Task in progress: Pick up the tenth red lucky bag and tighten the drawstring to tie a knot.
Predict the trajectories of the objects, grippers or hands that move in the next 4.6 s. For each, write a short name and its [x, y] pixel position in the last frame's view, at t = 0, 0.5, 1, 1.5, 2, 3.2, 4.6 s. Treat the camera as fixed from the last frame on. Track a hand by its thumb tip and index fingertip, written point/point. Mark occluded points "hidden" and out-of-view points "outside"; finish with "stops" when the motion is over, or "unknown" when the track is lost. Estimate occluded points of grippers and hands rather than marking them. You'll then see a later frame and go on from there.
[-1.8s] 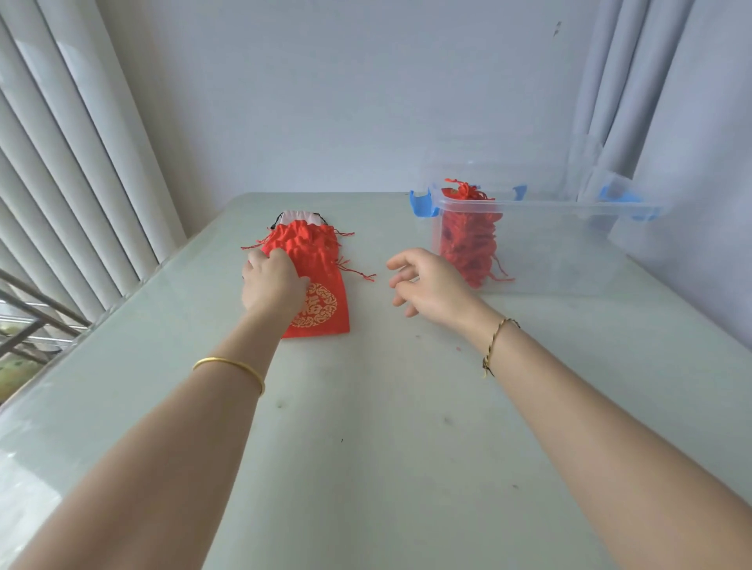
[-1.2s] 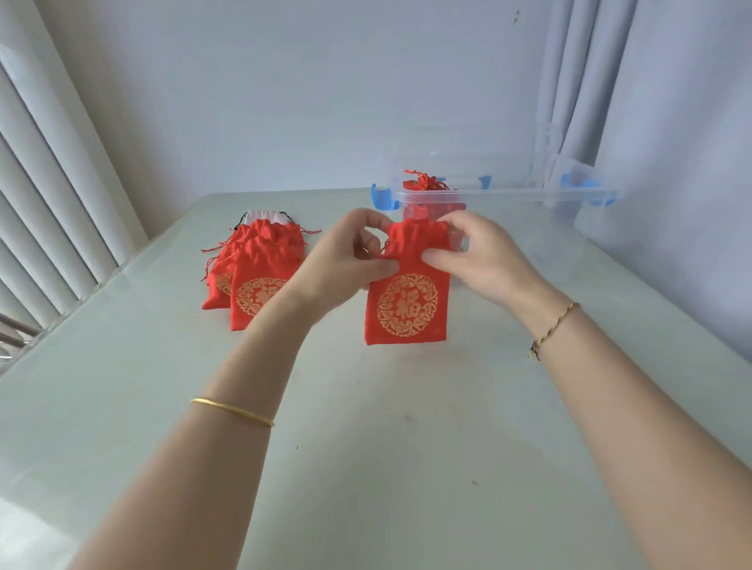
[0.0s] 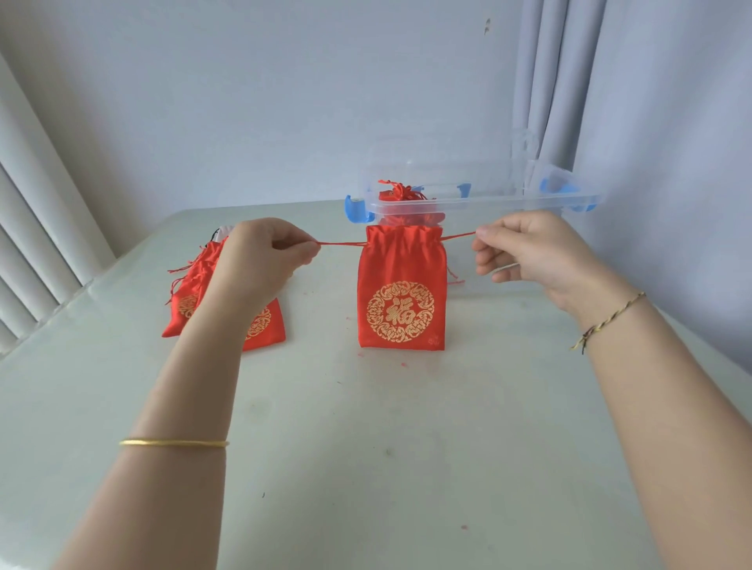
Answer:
red drawstring lucky bag with gold emblem: [402, 290] [381, 279] [374, 301] [372, 307] [375, 302] [407, 329] [423, 323]
left hand: [314, 242]/[318, 245] [281, 238]/[271, 233] [328, 165]/[340, 182] [399, 226]/[405, 240] [382, 213]/[384, 214] [377, 204]/[396, 209] [420, 261]/[415, 274]
right hand: [477, 229]/[474, 249] [487, 233]/[492, 239] [450, 184]/[441, 207] [429, 163]/[405, 199] [400, 229]/[415, 256] [435, 200]/[448, 231] [442, 179]/[420, 223]

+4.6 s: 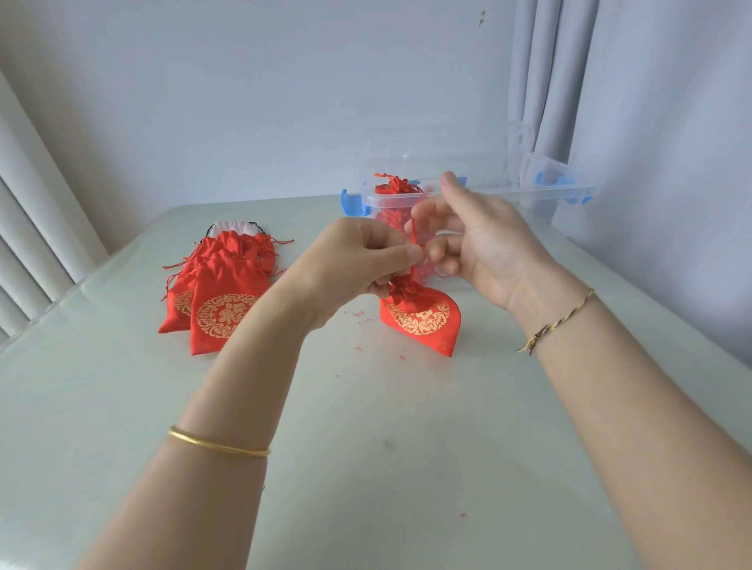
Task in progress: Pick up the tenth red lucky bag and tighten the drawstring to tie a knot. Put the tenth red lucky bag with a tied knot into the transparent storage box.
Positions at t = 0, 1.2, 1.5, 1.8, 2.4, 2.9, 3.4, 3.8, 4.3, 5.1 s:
red drawstring lucky bag with gold emblem: [421, 315] [414, 303] [411, 307] [404, 309] [381, 296] [383, 290] [438, 97] [394, 179] [401, 187] [400, 186]
red drawstring lucky bag with gold emblem: [227, 304] [227, 304] [227, 304] [227, 304] [227, 304] [227, 304] [227, 304] [227, 304] [227, 304] [251, 305]
left hand: [418, 254]/[412, 267] [360, 216]/[362, 191] [386, 227]/[401, 219] [389, 230]/[393, 226] [351, 230]/[354, 234] [390, 231]/[394, 234] [358, 165]/[370, 151] [329, 175]/[336, 161] [332, 174]/[343, 163] [261, 257]/[242, 242]
right hand: [439, 171]/[417, 215] [391, 242]/[387, 249] [403, 235]/[406, 246] [396, 234]/[402, 242] [430, 244]/[435, 246] [390, 258]/[399, 253] [466, 57]/[439, 39] [416, 149]/[383, 169] [384, 168]/[379, 191] [341, 147]/[329, 144]

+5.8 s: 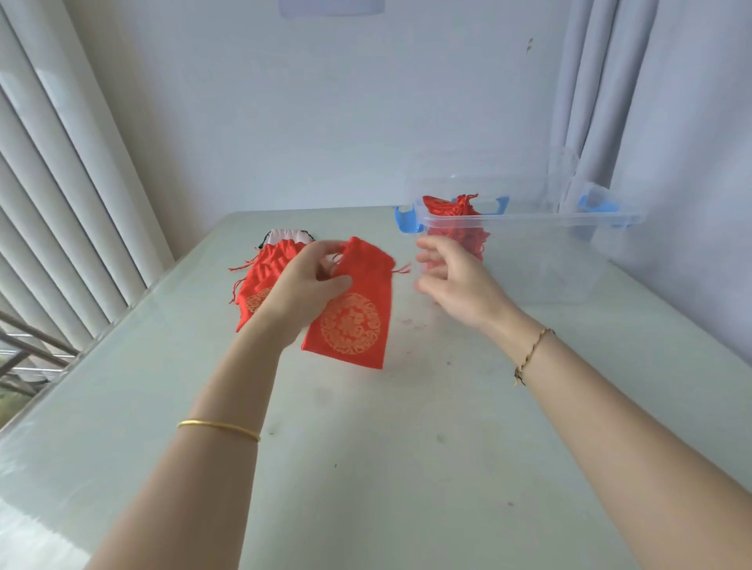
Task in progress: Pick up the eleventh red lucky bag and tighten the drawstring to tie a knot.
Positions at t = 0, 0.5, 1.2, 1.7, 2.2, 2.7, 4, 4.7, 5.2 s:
red drawstring lucky bag with gold emblem: [351, 306] [438, 303] [434, 306] [434, 306] [436, 302] [436, 306] [448, 289] [430, 322] [430, 327]
left hand: [348, 279]/[351, 248] [420, 270]/[426, 260] [400, 261]/[408, 265] [393, 255]/[400, 260] [383, 258]/[399, 250] [389, 260]/[400, 256] [344, 238]/[354, 255] [435, 198]/[465, 219] [464, 236]/[471, 249]
right hand: [416, 278]/[413, 240] [474, 271]/[472, 271] [483, 259]/[479, 261] [500, 255]/[510, 275] [504, 239]/[502, 253] [495, 237]/[494, 251] [529, 245]/[538, 254] [487, 198]/[484, 224] [480, 207]/[460, 243]

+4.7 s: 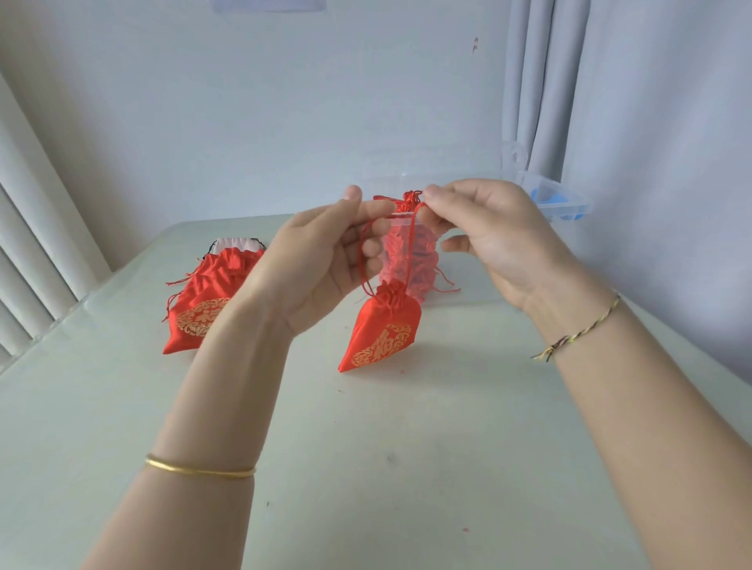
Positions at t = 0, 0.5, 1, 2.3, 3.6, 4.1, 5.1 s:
red drawstring lucky bag with gold emblem: [384, 328] [385, 332] [391, 321] [385, 293] [401, 321] [404, 312] [383, 324]
left hand: [364, 190]/[398, 211] [399, 230]/[408, 245] [388, 238]/[397, 226] [329, 226]/[352, 230] [396, 261]/[394, 273] [373, 250]/[375, 254] [386, 254]/[389, 248]
right hand: [421, 188]/[418, 215] [416, 198]/[398, 240] [413, 220]/[412, 252] [435, 197]/[446, 232] [412, 241]/[407, 248] [383, 270]/[379, 260] [389, 259]/[396, 261]

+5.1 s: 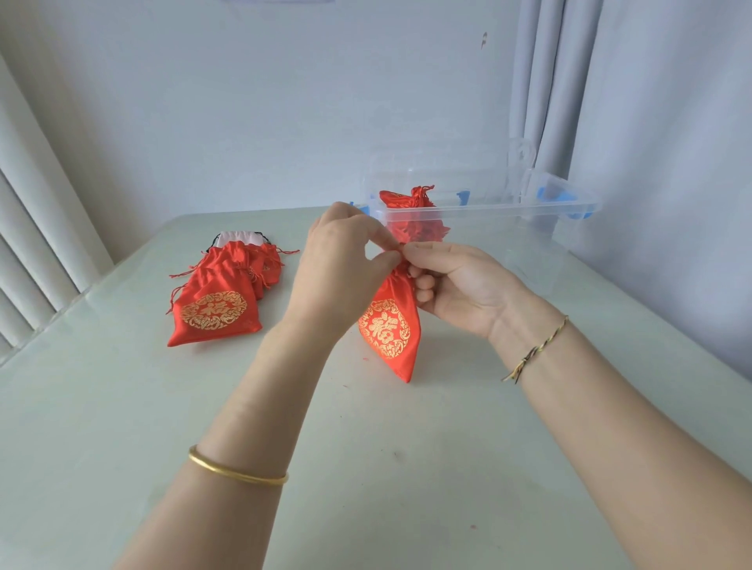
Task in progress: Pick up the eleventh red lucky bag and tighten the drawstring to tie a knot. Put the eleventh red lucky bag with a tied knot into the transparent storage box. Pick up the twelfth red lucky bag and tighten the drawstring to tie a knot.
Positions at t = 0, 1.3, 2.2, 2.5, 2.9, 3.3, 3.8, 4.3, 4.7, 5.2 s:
red drawstring lucky bag with gold emblem: [390, 320] [503, 104] [504, 273] stops
red drawstring lucky bag with gold emblem: [214, 303] [214, 303] [210, 304] [213, 311] [338, 343] [386, 308] [402, 309] [401, 307] [403, 305] [388, 279]
left hand: [396, 249]/[399, 243] [371, 184]/[379, 170] [237, 310]/[219, 290] [210, 331]/[216, 309] [339, 365]/[344, 347] [362, 276]/[348, 260] [356, 272]/[371, 253] [321, 250]/[330, 251] [309, 244]/[322, 254] [289, 229]/[285, 236]
right hand: [397, 255]/[406, 256] [527, 89]/[514, 85] [406, 206]/[371, 210] [372, 281]/[345, 286] [345, 318]/[358, 330] [400, 306]/[390, 245] [450, 260]/[448, 269] [465, 261]/[465, 278] [469, 240]/[475, 262] [502, 229]/[505, 242]

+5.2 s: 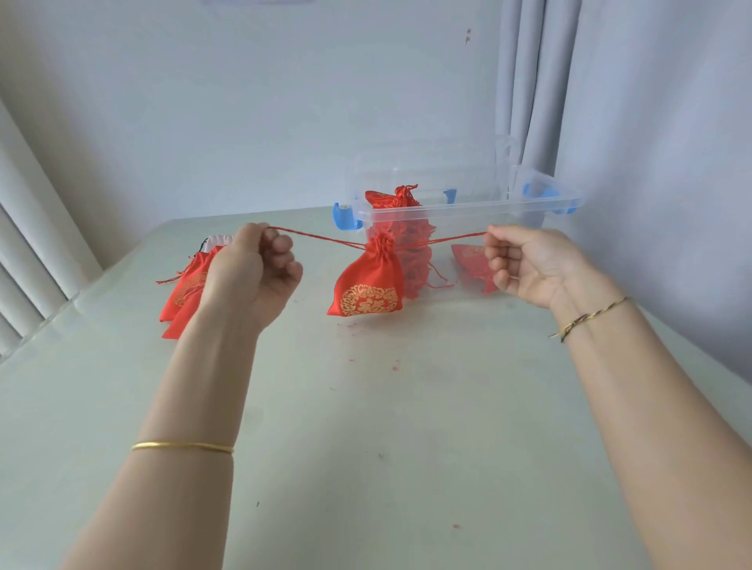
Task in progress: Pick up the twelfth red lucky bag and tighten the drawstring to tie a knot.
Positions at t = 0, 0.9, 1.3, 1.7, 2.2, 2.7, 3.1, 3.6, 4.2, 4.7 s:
red drawstring lucky bag with gold emblem: [370, 280] [386, 320] [379, 334] [384, 327] [389, 342] [390, 330] [390, 325] [386, 340] [386, 335] [389, 328]
left hand: [270, 232]/[265, 239] [398, 221]/[397, 236] [386, 221]/[400, 210] [395, 235]/[425, 206] [380, 224]/[391, 218] [336, 209]/[336, 257] [327, 203]/[323, 243] [405, 258]/[397, 274] [375, 245]/[377, 247] [349, 232]/[341, 218]
right hand: [484, 226]/[487, 240] [412, 198]/[396, 232] [398, 255]/[424, 286] [396, 227]/[382, 241] [412, 208]/[427, 237] [434, 203]/[442, 222] [423, 232]/[431, 249] [412, 200]/[399, 227] [378, 268]/[389, 254] [383, 257]/[385, 268]

